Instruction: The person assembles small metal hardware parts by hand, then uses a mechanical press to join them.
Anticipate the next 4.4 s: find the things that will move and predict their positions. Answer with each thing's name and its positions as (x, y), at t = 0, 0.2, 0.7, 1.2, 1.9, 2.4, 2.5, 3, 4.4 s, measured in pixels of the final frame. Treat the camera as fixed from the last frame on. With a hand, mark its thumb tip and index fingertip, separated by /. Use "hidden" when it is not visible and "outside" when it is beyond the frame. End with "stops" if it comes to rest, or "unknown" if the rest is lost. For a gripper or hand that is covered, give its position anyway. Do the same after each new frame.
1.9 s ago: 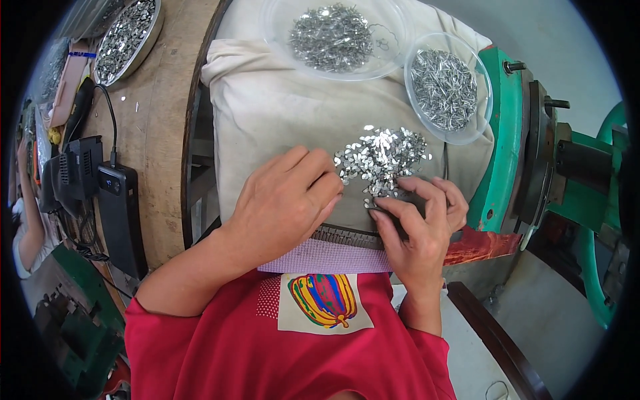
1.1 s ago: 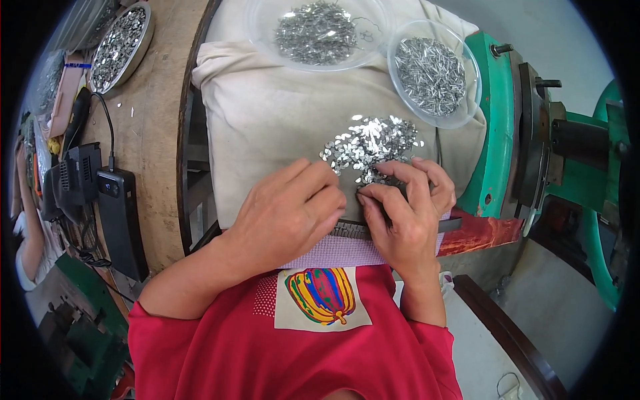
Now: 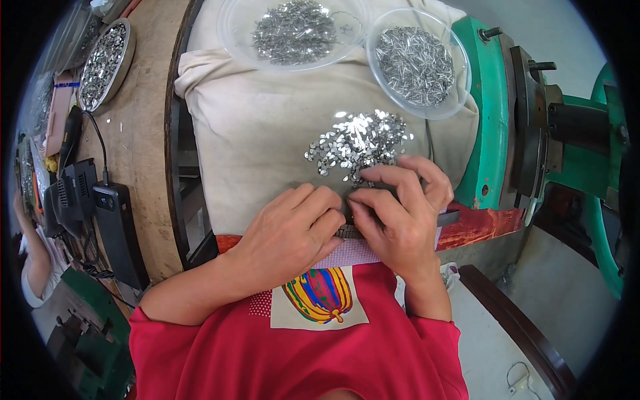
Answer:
left hand: (330, 245)/(336, 223) (328, 246)/(334, 224) (323, 248)/(328, 229) (327, 248)/(327, 234) (333, 245)/(334, 233) (334, 247)/(335, 232) (332, 239)/(332, 225) (310, 191)/(318, 175) (319, 187)/(317, 179)
right hand: (359, 206)/(361, 199) (358, 239)/(362, 231) (363, 225)/(362, 218) (358, 244)/(359, 236) (368, 197)/(371, 190) (364, 227)/(367, 219) (363, 242)/(364, 235) (357, 187)/(356, 178) (364, 239)/(367, 237)

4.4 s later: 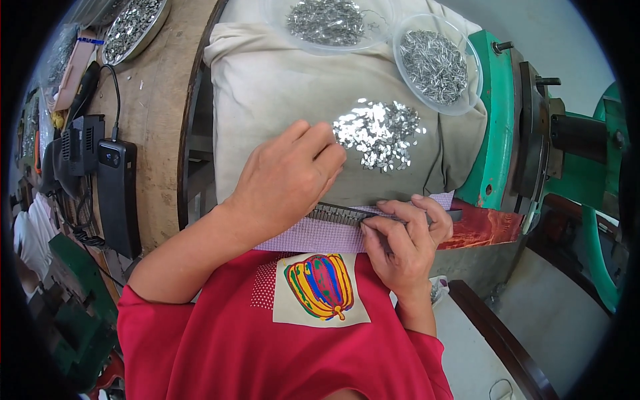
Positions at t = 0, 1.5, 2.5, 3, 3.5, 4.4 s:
slotted dark metal jig bar: (341, 215) hidden (346, 214) (342, 212) (343, 213) (344, 198)
left hand: (330, 170)/(330, 161) (360, 229)/(366, 221) (316, 225)/(328, 212) (316, 227)/(345, 210) (300, 224)/(318, 197) (296, 206)/(307, 178)
right hand: (368, 229)/(372, 226) (386, 231)/(391, 223) (381, 225)/(386, 218) (386, 219)/(392, 214) (375, 227)/(387, 213) (377, 220)/(388, 202)

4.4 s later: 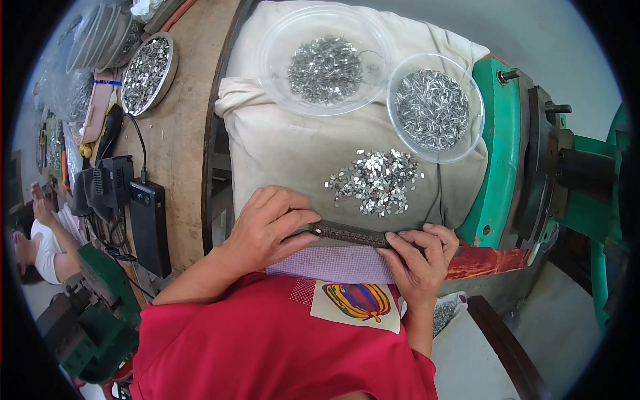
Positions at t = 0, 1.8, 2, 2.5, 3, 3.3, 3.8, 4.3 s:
left hand: (307, 240)/(315, 218) (307, 230)/(307, 224) (310, 234)/(313, 220) (310, 234)/(316, 218) (313, 232)/(315, 224) (319, 235)/(320, 225) (329, 236)/(328, 228) (332, 236)/(336, 210)
right hand: (381, 252)/(390, 237) (378, 248)/(387, 235) (377, 248)/(387, 236) (378, 248)/(388, 234) (376, 251)/(387, 234) (378, 241)/(385, 232) (440, 204)/(448, 196) (411, 116)/(419, 90)

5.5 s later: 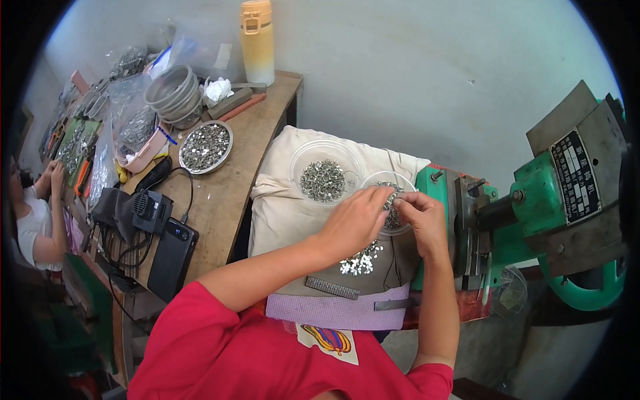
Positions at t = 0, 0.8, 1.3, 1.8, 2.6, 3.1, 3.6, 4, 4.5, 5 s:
slotted dark metal jig bar: (332, 288) (332, 288) (332, 288) (332, 288) (335, 290) (325, 295) (324, 294) (320, 293) stops
left hand: (385, 216)/(391, 195) (395, 197)/(393, 192) (400, 189)/(397, 188) (380, 201)/(382, 197) (311, 298)/(319, 280) (305, 302)/(310, 286) (300, 302)/(299, 281) stops
right hand: (394, 202)/(393, 201) (405, 194)/(397, 191) (402, 189)/(395, 189) (398, 191)/(395, 193) (347, 266)/(350, 262) (332, 278)/(335, 273) (335, 285)/(336, 279) (322, 285)/(324, 282) (313, 289)/(317, 286) (314, 292)/(316, 286)

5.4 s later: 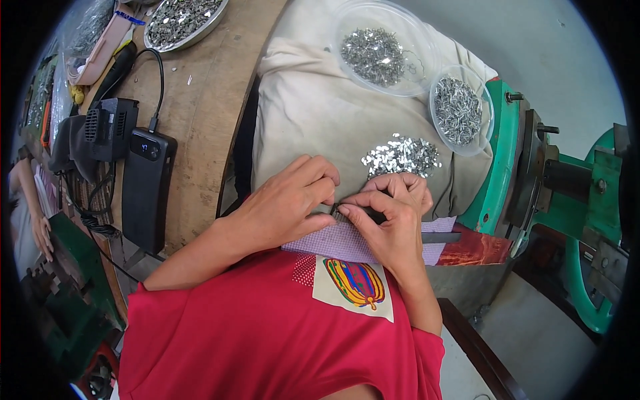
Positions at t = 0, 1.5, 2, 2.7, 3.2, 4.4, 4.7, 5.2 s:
slotted dark metal jig bar: (347, 217) (356, 217) (357, 217) stops
right hand: (344, 213)/(350, 204) (352, 217)/(363, 208) (358, 219)/(366, 210) (364, 220)/(370, 212) (369, 221)/(375, 214) (378, 224)/(386, 218) stops

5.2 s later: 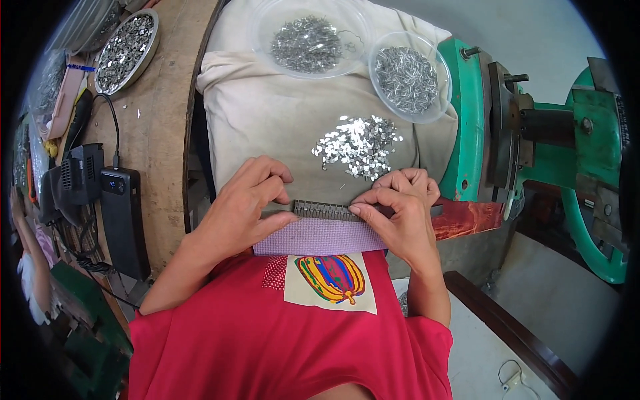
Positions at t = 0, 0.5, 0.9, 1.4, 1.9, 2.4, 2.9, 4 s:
right hand: (355, 212)/(362, 204) (352, 214)/(361, 205) (363, 214)/(368, 206) (371, 209)/(374, 199) (323, 207)/(327, 198) (312, 208)/(315, 199) (396, 123)/(403, 120) (345, 192)/(351, 187)

